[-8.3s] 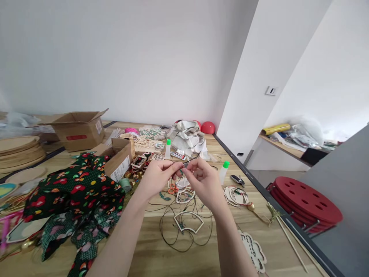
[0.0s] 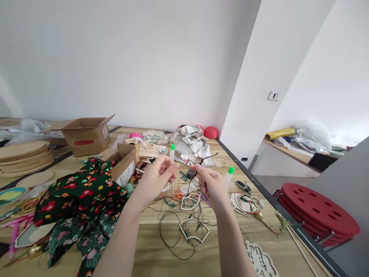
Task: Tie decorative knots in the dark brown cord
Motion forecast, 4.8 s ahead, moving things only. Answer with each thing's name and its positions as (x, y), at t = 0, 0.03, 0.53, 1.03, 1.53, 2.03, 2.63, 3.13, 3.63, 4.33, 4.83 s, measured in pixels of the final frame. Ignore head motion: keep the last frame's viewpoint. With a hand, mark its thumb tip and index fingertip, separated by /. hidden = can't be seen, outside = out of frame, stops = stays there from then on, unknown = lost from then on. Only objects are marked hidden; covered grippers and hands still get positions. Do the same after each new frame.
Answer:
dark brown cord: (195, 169) (194, 170) (192, 175) (189, 173) (180, 170) (179, 169) (181, 166) (176, 169) (178, 166) stops
left hand: (178, 167)/(178, 169) (176, 166)/(175, 167) (188, 187)/(195, 175) (192, 178)/(190, 188) (185, 170)/(184, 175) (181, 165)/(183, 169) (182, 169)/(184, 171) (178, 165)/(177, 172) (180, 164)/(180, 170) (184, 164)/(186, 168) (182, 164)/(184, 166)
right hand: (197, 165)/(189, 170) (197, 166)/(189, 170) (194, 167)/(186, 170) (189, 169)/(181, 178) (181, 177)/(177, 179) (185, 169)/(179, 172) (180, 175)/(180, 176) (184, 174)/(182, 180) (186, 174)/(183, 177) (188, 181)/(179, 171) (190, 175)/(183, 174)

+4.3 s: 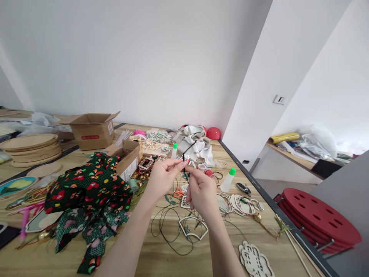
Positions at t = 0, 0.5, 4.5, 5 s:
dark brown cord: (185, 165) (184, 165) (174, 161) (170, 159)
left hand: (187, 163)/(189, 166) (185, 163)/(187, 164) (175, 160)/(173, 160) (172, 158)/(171, 158)

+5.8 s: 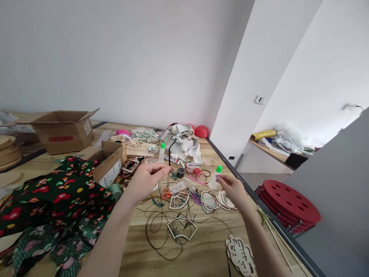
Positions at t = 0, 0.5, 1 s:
dark brown cord: (170, 169) (174, 174) (175, 177)
left hand: (171, 168)/(174, 171) (174, 174)/(176, 187) (174, 177)/(177, 189)
right hand: (219, 179)/(216, 178) (176, 176)/(174, 173) (177, 177)/(175, 175)

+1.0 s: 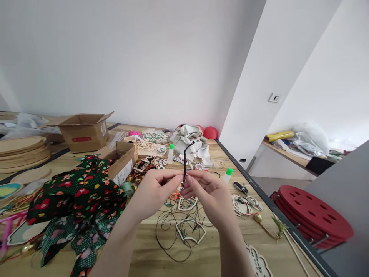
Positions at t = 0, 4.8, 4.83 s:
dark brown cord: (184, 177) (179, 170) (179, 170)
left hand: (183, 177)/(187, 189) (182, 170)/(184, 173) (182, 170)/(185, 173)
right hand: (187, 178)/(184, 176) (219, 195)/(208, 187) (219, 195)/(208, 187)

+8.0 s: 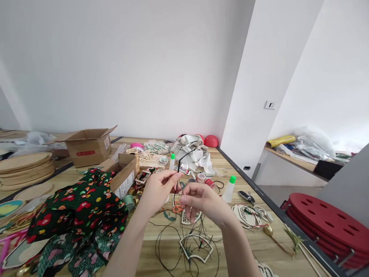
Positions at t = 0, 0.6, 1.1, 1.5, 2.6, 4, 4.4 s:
dark brown cord: (178, 175) (183, 177) (181, 175) (187, 179) (187, 177) (212, 171) (195, 179)
left hand: (183, 174)/(184, 181) (187, 179)/(189, 181) (183, 175)/(182, 178) (185, 178)/(188, 182) (184, 181)/(189, 180) (119, 161)/(117, 156) (181, 176)/(179, 183)
right hand: (179, 198)/(184, 202) (183, 182)/(182, 183) (185, 186)/(182, 179) (188, 179)/(187, 181) (188, 177)/(190, 178) (211, 170)/(214, 171) (194, 179)/(198, 175)

